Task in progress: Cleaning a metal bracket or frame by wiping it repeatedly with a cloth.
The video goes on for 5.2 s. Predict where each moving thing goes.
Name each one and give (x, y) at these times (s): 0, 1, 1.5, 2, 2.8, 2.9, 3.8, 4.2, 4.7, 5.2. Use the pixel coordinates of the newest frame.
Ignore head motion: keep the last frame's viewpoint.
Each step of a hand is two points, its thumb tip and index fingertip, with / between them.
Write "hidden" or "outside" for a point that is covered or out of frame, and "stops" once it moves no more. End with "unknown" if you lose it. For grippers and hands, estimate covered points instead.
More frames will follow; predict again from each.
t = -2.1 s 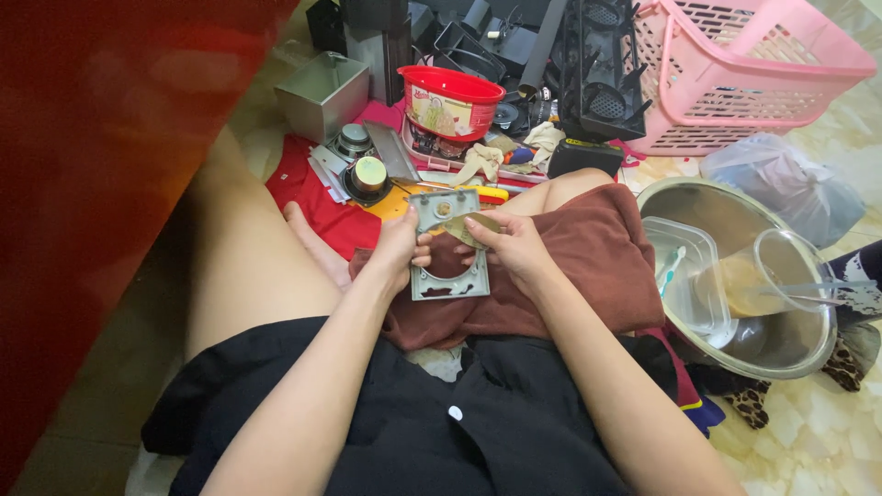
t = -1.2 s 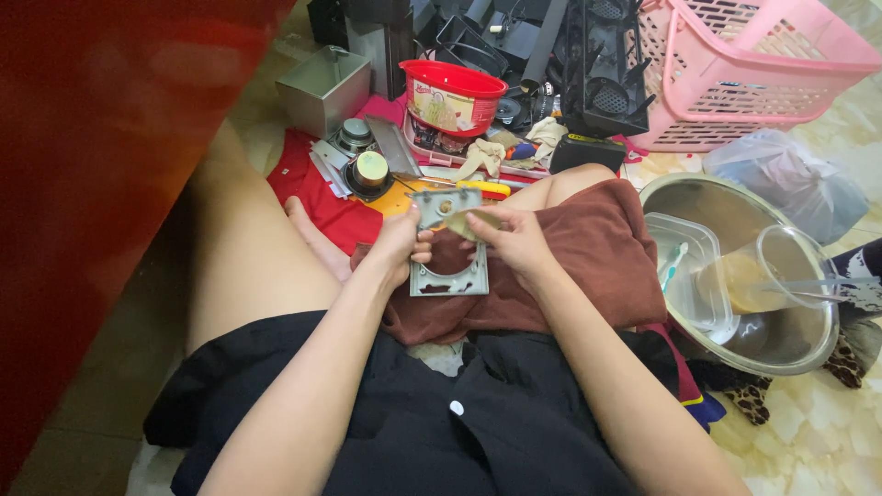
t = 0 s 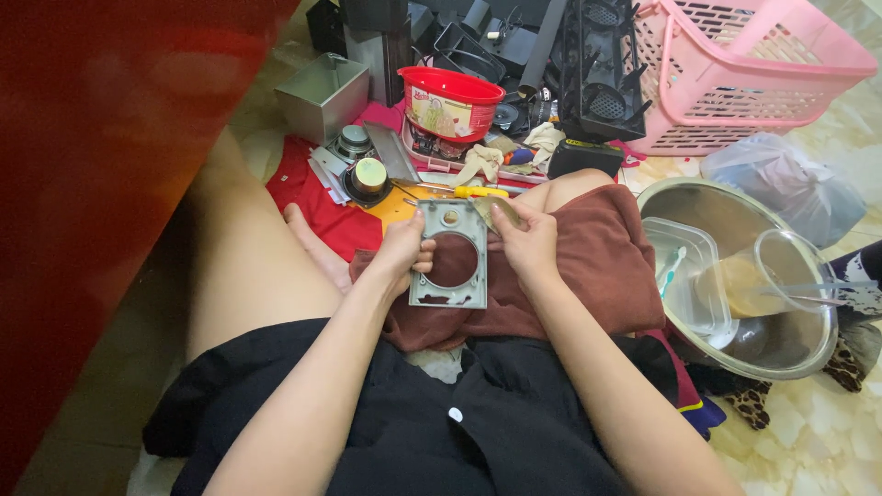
small piece of sandpaper: (498, 211) (471, 222) (473, 222) (473, 222) (481, 222) stops
right hand: (494, 205)/(499, 194) (466, 224)/(475, 217) (465, 223)/(472, 225) (468, 224)/(478, 225) (472, 219)/(479, 225) stops

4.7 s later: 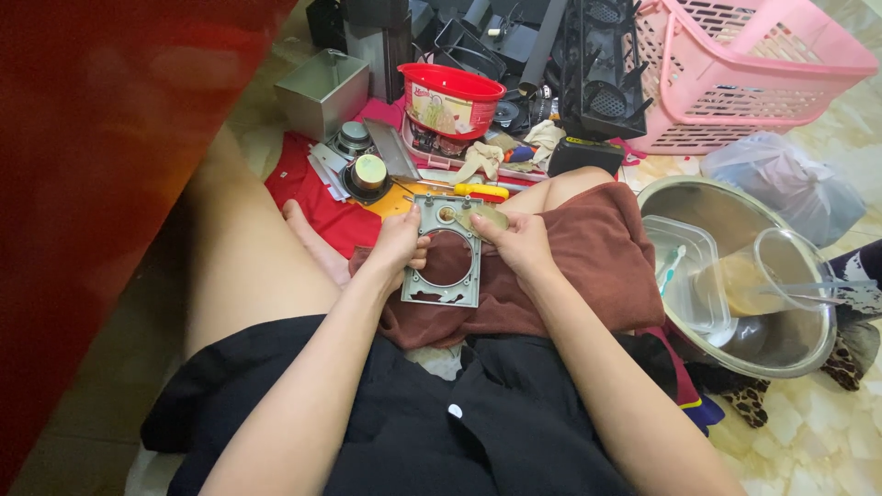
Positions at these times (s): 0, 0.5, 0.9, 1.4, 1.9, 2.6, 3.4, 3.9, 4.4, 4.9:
gray rectangular frame with round holes: (444, 251) (443, 249) (445, 252) (428, 229) (408, 218) (441, 254) (449, 268) (443, 279) (421, 261) (431, 273)
small piece of sandpaper: (482, 218) (484, 217) (483, 219) (493, 213) (475, 202) (461, 216) (467, 206) (460, 236) (498, 216) (463, 234)
left hand: (413, 205)/(426, 216) (409, 202)/(422, 212) (414, 203)/(429, 215) (383, 189)/(400, 206) (386, 190)/(398, 214) (436, 234)/(439, 252) (449, 229)/(466, 263) (483, 289)/(460, 270) (438, 245)/(423, 258) (427, 218)/(431, 279)
right hand: (472, 216)/(480, 220) (473, 217)/(481, 219) (475, 216)/(485, 216) (488, 206)/(491, 207) (467, 196)/(478, 194) (455, 207)/(466, 195) (466, 197)/(466, 201) (466, 231)/(471, 235) (501, 213)/(512, 198) (475, 217)/(478, 215)

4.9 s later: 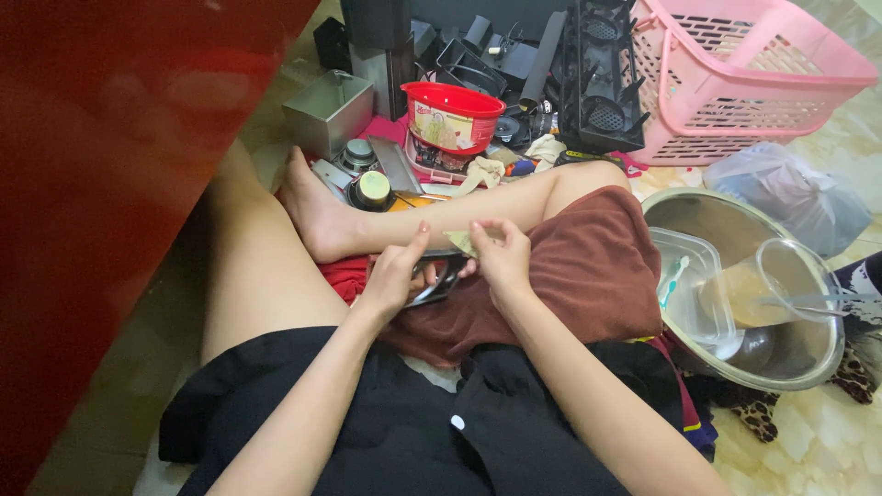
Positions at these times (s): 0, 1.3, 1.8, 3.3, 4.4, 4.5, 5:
gray rectangular frame with round holes: (431, 278) (418, 279) (421, 276) (413, 268) (457, 216) (462, 216) (446, 207)
small piece of sandpaper: (463, 241) hidden hidden hidden (467, 223) (468, 225) (452, 233)
left hand: (427, 225)/(432, 284) (387, 220)/(414, 268) (392, 213)/(419, 271) (393, 212)/(415, 261) (349, 195)/(381, 216) (357, 196)/(368, 211) (278, 216)/(236, 189)
right hand: (474, 224)/(478, 222) (433, 244)/(422, 243) (445, 232)/(437, 241) (411, 242)/(406, 229) (480, 188)/(470, 208) (485, 187)/(471, 209) (474, 176)/(465, 198)

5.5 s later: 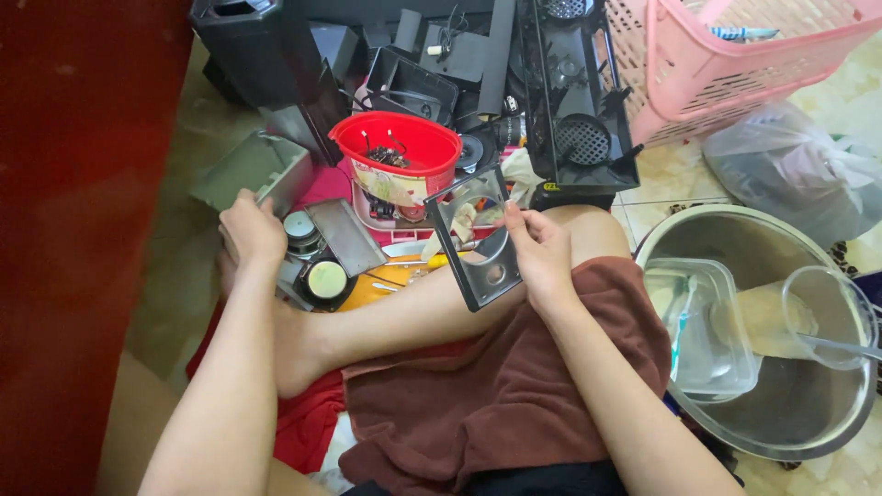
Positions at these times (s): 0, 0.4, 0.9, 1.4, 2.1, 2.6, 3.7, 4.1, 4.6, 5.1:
gray rectangular frame with round holes: (477, 238) (480, 235) (479, 241) (533, 226) (527, 291) (536, 325) (577, 285) (564, 277) (615, 263) (572, 222)
small piece of sandpaper: (491, 244) (493, 244) (497, 248) (548, 236) (540, 285) (544, 317) hidden hidden hidden hidden
brown towel: (507, 389) (507, 389) (507, 389) (507, 389) (557, 350) (481, 307) (435, 276) stops
gray open box casing: (254, 179) (281, 167) (435, 127) stops
left hand: (269, 199)/(258, 201) (272, 200)/(273, 205) (313, 243)/(308, 229) (506, 347)/(485, 317) (505, 284)/(505, 275) (433, 255)/(443, 220) (562, 403)/(539, 390) (615, 423)/(591, 415) (515, 293)/(505, 288) (521, 258)/(517, 256)
right hand: (507, 205)/(498, 221) (510, 205)/(500, 221) (519, 203)/(507, 217) (569, 193)/(556, 208) (531, 244)/(538, 216) (515, 282)/(515, 251) (569, 251)/(562, 253) (561, 259)/(548, 273) (599, 247)/(586, 260) (553, 193)/(543, 223)

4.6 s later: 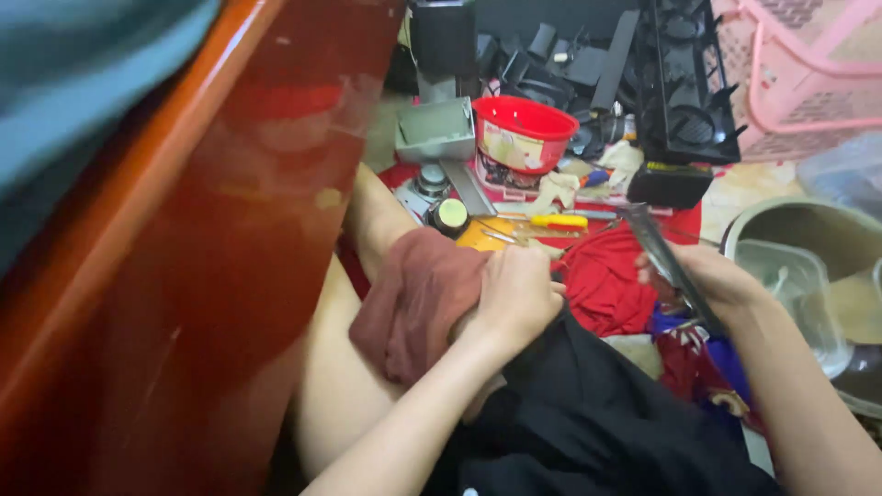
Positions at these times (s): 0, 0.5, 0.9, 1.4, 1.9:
gray rectangular frame with round holes: (674, 270) (632, 216) (615, 223) (575, 251) (605, 231)
left hand: (554, 286)/(543, 279) (568, 248)/(562, 246) (536, 289)/(530, 276) (366, 419)/(359, 415) (364, 309)/(352, 308)
right hand: (657, 249)/(640, 262) (616, 179)/(598, 212) (600, 192)/(582, 208) (560, 209)/(550, 201) (584, 204)/(579, 224)

